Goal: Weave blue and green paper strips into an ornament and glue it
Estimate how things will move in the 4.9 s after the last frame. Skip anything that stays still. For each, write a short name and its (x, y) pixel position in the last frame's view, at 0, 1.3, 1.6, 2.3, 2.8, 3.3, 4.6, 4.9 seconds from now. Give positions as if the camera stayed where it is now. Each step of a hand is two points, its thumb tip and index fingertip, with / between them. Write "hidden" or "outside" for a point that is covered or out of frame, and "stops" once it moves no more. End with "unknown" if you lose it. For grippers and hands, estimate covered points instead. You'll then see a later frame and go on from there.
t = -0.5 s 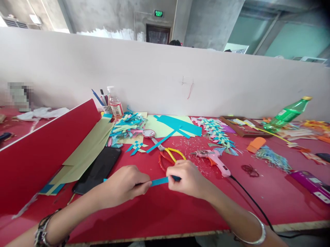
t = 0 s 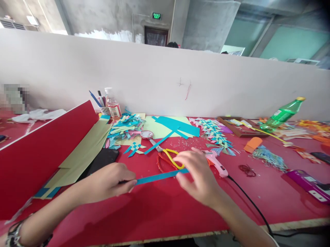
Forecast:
blue paper strip: hidden (151, 166) (157, 183) (158, 169) (163, 171) (167, 170) stops
right hand: (182, 171)/(178, 166) (160, 174)/(159, 186) (163, 139)/(167, 139) (158, 116)/(160, 118) (155, 121)/(158, 122) (157, 121)/(158, 124) (157, 122)/(158, 127) (157, 121)/(158, 127)

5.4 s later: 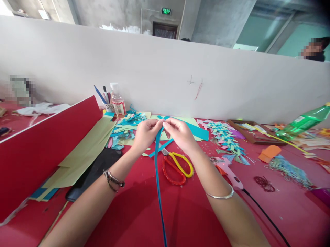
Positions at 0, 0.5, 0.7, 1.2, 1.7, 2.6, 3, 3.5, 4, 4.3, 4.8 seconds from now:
blue paper strip: (158, 184) (159, 183) (151, 181) (158, 174) (149, 171) (155, 164) (160, 161) (158, 152) (159, 144) (159, 140) (159, 140)
left hand: (163, 120)/(155, 132) (166, 121)/(163, 135) (165, 121)/(162, 135) (166, 120)/(166, 135) (164, 119)/(165, 135) (167, 122)/(166, 138) (163, 120)/(165, 136) (165, 122)/(166, 137) (169, 123)/(170, 137) (164, 121)/(165, 136) (167, 123)/(169, 137)
right hand: (164, 122)/(164, 130) (166, 121)/(167, 128) (164, 121)/(166, 130) (168, 120)/(171, 130) (167, 121)/(171, 130) (165, 120)/(170, 131) (166, 122)/(170, 132) (164, 123)/(169, 131) (171, 117)/(176, 129) (165, 122)/(170, 132) (167, 121)/(172, 132)

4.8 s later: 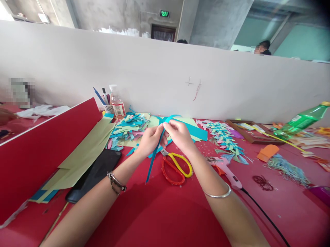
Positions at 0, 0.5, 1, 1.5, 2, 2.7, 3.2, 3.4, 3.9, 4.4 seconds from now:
blue paper strip: (158, 141) (164, 134) (160, 136) (162, 134) (160, 130) (161, 126) (163, 124) (162, 123) (164, 124) (160, 125)
left hand: (166, 124)/(167, 138) (163, 122)/(165, 136) (161, 123)/(155, 137) (162, 124)/(158, 135) (159, 122)/(155, 134) (162, 124)/(156, 135) (164, 124)/(161, 134) (163, 124)/(159, 134) (162, 123)/(156, 134) (159, 122)/(155, 133)

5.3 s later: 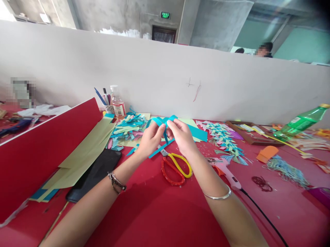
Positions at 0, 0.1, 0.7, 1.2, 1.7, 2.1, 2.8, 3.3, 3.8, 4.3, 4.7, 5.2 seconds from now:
blue paper strip: (162, 122) (163, 122) (161, 122) (162, 121) (161, 119) (159, 119) (159, 119) (160, 119) (159, 118) (158, 117) (156, 115) (154, 114)
left hand: (163, 125)/(160, 133) (163, 125)/(159, 135) (159, 123)/(154, 133) (163, 126)/(157, 136) (163, 123)/(159, 135) (161, 123)/(159, 139) (162, 124)/(155, 135) (164, 124)/(158, 136) (162, 123)/(157, 135) (162, 120)/(158, 134) (160, 116)/(156, 131) (159, 116)/(157, 130)

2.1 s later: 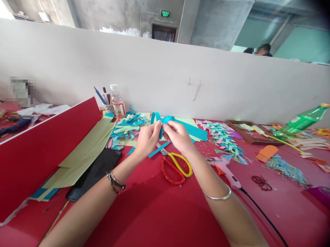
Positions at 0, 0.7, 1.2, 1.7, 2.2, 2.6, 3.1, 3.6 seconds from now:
blue paper strip: (159, 119) (159, 118) (160, 118) (159, 117) (157, 116) (156, 115) (154, 113) (166, 121)
left hand: (161, 122)/(159, 138) (162, 123)/(155, 134) (164, 124)/(157, 136) (162, 122)/(157, 134) (162, 119)/(158, 133) (160, 116)/(156, 130) (159, 115)/(157, 129) (167, 124)/(158, 138)
right hand: (162, 123)/(169, 133) (163, 124)/(167, 134) (166, 121)/(170, 132) (163, 123)/(169, 135) (164, 122)/(170, 134) (167, 118)/(173, 133) (169, 118)/(171, 127) (163, 131)/(171, 136)

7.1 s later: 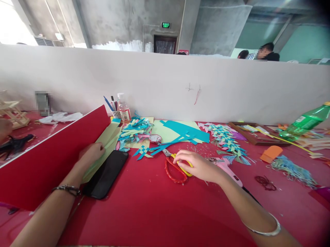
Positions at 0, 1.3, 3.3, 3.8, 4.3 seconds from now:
narrow green paper strip: hidden (163, 146) (162, 154) stops
long green paper sheet: (103, 144) (96, 153) (101, 146) (112, 123) (173, 188)
left hand: (105, 148)/(103, 152) (101, 157)/(92, 152) (105, 140)/(100, 146) (108, 135)/(108, 136) (156, 199)/(158, 199)
right hand: (180, 163)/(175, 166) (180, 139)/(178, 138) (178, 161)/(172, 160) (179, 154)/(175, 143) (175, 200)/(172, 204)

